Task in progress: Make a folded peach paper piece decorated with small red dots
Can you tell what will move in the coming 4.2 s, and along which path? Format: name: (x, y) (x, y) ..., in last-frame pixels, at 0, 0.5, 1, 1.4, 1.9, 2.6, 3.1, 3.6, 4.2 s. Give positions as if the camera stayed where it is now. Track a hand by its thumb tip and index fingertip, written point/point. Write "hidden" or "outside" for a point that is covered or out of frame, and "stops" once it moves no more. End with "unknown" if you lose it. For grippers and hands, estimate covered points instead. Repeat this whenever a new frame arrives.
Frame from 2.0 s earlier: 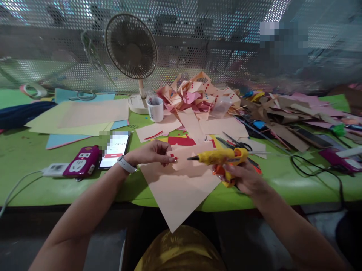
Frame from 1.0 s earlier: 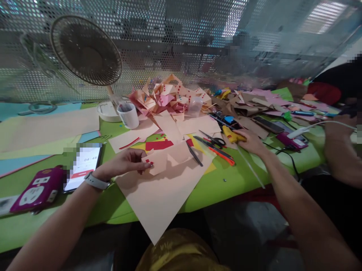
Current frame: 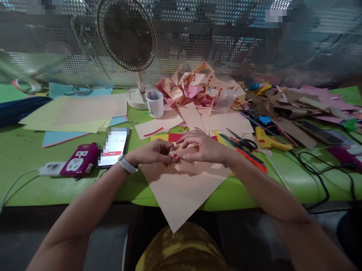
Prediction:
folded peach paper with red dots: (184, 157) (185, 159) (182, 159) (185, 142) (186, 146) (185, 146) (185, 146) (187, 147) (188, 148)
left hand: (179, 163)/(172, 161) (178, 164)/(171, 161) (179, 160)/(165, 159) (158, 120)/(166, 136) (178, 138)/(178, 142) (180, 139)/(176, 147) (180, 140)/(178, 147) (183, 143)/(181, 148) (184, 144)/(182, 148)
right hand: (181, 158)/(183, 153) (184, 155)/(183, 154) (183, 153)/(184, 155) (190, 135)/(191, 138) (185, 136)/(186, 138) (182, 138)/(185, 141) (183, 137)/(184, 140) (181, 137)/(185, 140) (184, 134)/(187, 139)

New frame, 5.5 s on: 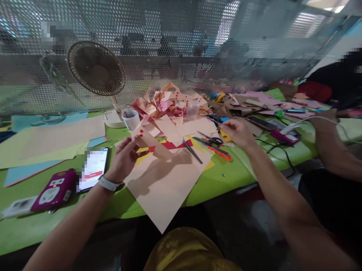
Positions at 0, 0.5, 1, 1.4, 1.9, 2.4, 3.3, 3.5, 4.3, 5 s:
yellow hot glue gun: (226, 135) (228, 126) (230, 118) (181, 131) (178, 137) (179, 137) (180, 139) (179, 140) (180, 141) (212, 117)
folded peach paper with red dots: (150, 139) (147, 151) (152, 156) (152, 160) (155, 164) (158, 167) (159, 170) (158, 170) (159, 170) (154, 167)
left hand: (140, 139)/(139, 140) (142, 141)/(139, 130) (150, 147)/(146, 140) (152, 149)/(144, 142) (156, 152)/(149, 146) (157, 155)/(154, 150) (160, 159)/(161, 155) (159, 159)/(161, 154) (159, 158)/(160, 152) (154, 153)/(155, 142)

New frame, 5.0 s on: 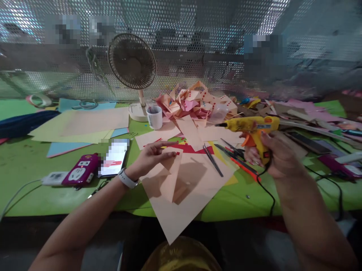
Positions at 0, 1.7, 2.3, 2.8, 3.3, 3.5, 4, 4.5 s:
yellow hot glue gun: (255, 128) (262, 149) (268, 153) (268, 153) (268, 153) (268, 153) (268, 153) (264, 152)
folded peach paper with red dots: (172, 170) (169, 153) (173, 145) (177, 148) (182, 144) (180, 143) (174, 135) (179, 137)
left hand: (174, 155)/(177, 144) (164, 138)/(158, 127) (165, 142)/(160, 131) (172, 146)/(164, 133) (168, 142)/(168, 145) (173, 147)/(171, 148) (169, 142)/(167, 142) (171, 145)/(168, 146)
right hand: (259, 135)/(254, 144) (266, 145)/(264, 137) (182, 148)/(184, 152) (191, 144)/(193, 149) (195, 142)/(195, 146) (200, 137)/(199, 140) (261, 140)/(255, 138) (273, 158)/(269, 149)

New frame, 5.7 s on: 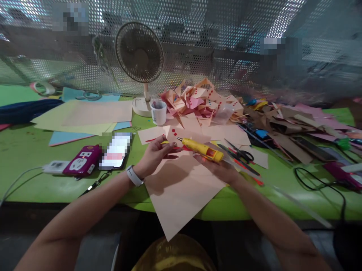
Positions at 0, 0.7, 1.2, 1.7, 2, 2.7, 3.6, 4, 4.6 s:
yellow hot glue gun: hidden (198, 152) (198, 153) (196, 155) (198, 155) (196, 155) (197, 156) (217, 151) (271, 145)

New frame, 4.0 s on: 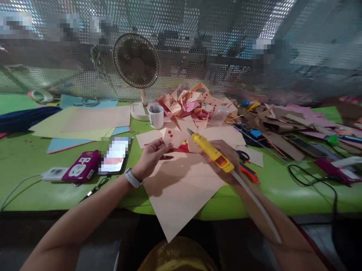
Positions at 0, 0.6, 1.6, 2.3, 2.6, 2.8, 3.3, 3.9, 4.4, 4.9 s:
yellow hot glue gun: (213, 152) (264, 144) (259, 151) stops
folded peach paper with red dots: (178, 138) (178, 135) (173, 128) (165, 127) (166, 128) (166, 127) (165, 127) (166, 128) stops
metal tweezers: hidden (215, 161) (215, 161) (219, 151) (212, 145) (200, 151) (204, 130) (201, 134) stops
left hand: (173, 144)/(169, 147) (172, 142)/(165, 143) (166, 136)/(160, 138) (159, 133)/(154, 135) (159, 134)/(154, 136) (159, 134)/(155, 135) (158, 133)/(154, 135) (160, 134)/(154, 138) stops
right hand: (203, 155)/(205, 150) (258, 151)/(264, 146) (226, 156)/(228, 158) (222, 152)/(213, 147) (203, 147)/(203, 145) (195, 152)/(195, 153) (198, 128)/(197, 131) (196, 130)/(196, 133) stops

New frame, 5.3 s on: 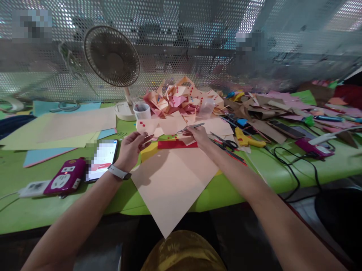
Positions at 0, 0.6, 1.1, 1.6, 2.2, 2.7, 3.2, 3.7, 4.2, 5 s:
folded peach paper with red dots: (155, 126) (161, 132) (166, 134) (166, 136) (166, 136) (167, 136) (168, 136) (168, 137) (167, 137) (170, 141)
metal tweezers: (191, 128) (190, 127) (186, 131) (188, 130) (188, 131) (187, 131) (188, 131) (188, 131) (187, 132) (182, 139)
left hand: (149, 134)/(144, 138) (157, 139)/(153, 142) (161, 142)/(160, 143) (161, 143)/(160, 144) (162, 143)/(160, 144) (162, 143)/(160, 145) (163, 144)/(162, 146) (162, 142)/(163, 145) (162, 142)/(161, 146) (165, 145)/(165, 149)
right hand: (185, 126)/(186, 128) (185, 123)/(184, 125) (179, 129)/(179, 130) (180, 129)/(179, 130) (180, 130)/(179, 131) (180, 129)/(179, 131) (180, 130)/(179, 131) (180, 129)/(179, 132) (180, 130)/(180, 132) (174, 138)/(169, 135)

